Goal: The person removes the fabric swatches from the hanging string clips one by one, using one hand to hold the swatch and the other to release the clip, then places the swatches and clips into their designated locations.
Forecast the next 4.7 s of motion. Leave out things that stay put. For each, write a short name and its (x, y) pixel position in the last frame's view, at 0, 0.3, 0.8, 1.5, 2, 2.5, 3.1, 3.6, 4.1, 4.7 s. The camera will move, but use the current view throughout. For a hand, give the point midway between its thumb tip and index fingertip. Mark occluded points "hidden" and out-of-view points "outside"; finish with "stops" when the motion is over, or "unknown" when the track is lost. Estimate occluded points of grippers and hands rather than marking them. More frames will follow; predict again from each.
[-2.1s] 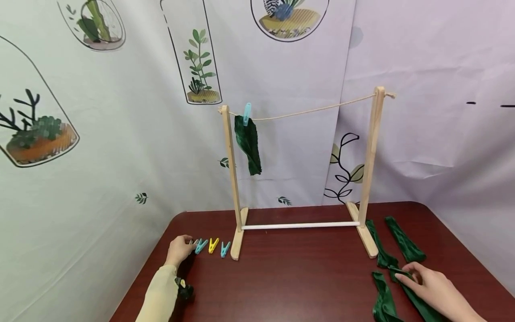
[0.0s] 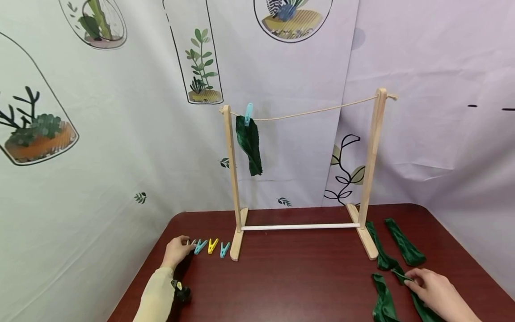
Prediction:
left hand: (185, 245) (184, 244) (180, 237) (187, 211) (190, 190) (200, 163) (217, 134) (234, 116) (244, 103) (250, 102)
right hand: (405, 287) (404, 286) (403, 266) (392, 226) (382, 198) (364, 169) (341, 148) (320, 135) (292, 130) (266, 136)

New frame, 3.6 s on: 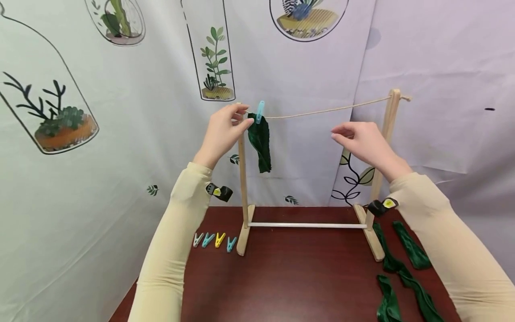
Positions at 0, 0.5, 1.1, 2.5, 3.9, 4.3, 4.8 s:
light blue clothespin: (260, 112) (260, 112) hidden (258, 114) (256, 109) (254, 115) (240, 124)
green velvet swatch: (261, 142) (261, 142) (261, 142) (262, 145) (277, 158) (287, 165) (303, 168)
left hand: (247, 113) (257, 101) (262, 100) (256, 105) (255, 103) (254, 109) (239, 116)
right hand: (330, 134) (303, 128) (277, 133) (265, 128) (271, 134) (283, 140) (303, 138)

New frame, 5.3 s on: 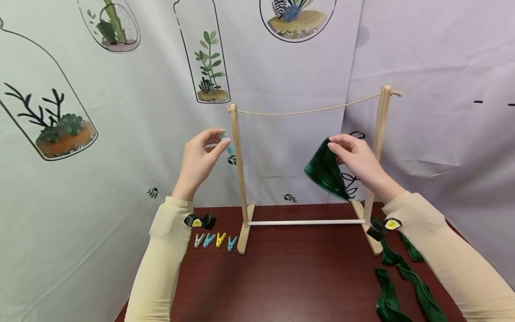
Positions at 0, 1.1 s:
light blue clothespin: (227, 145) (202, 183)
green velvet swatch: (325, 173) (398, 193)
left hand: (223, 135) (197, 175)
right hand: (327, 142) (399, 162)

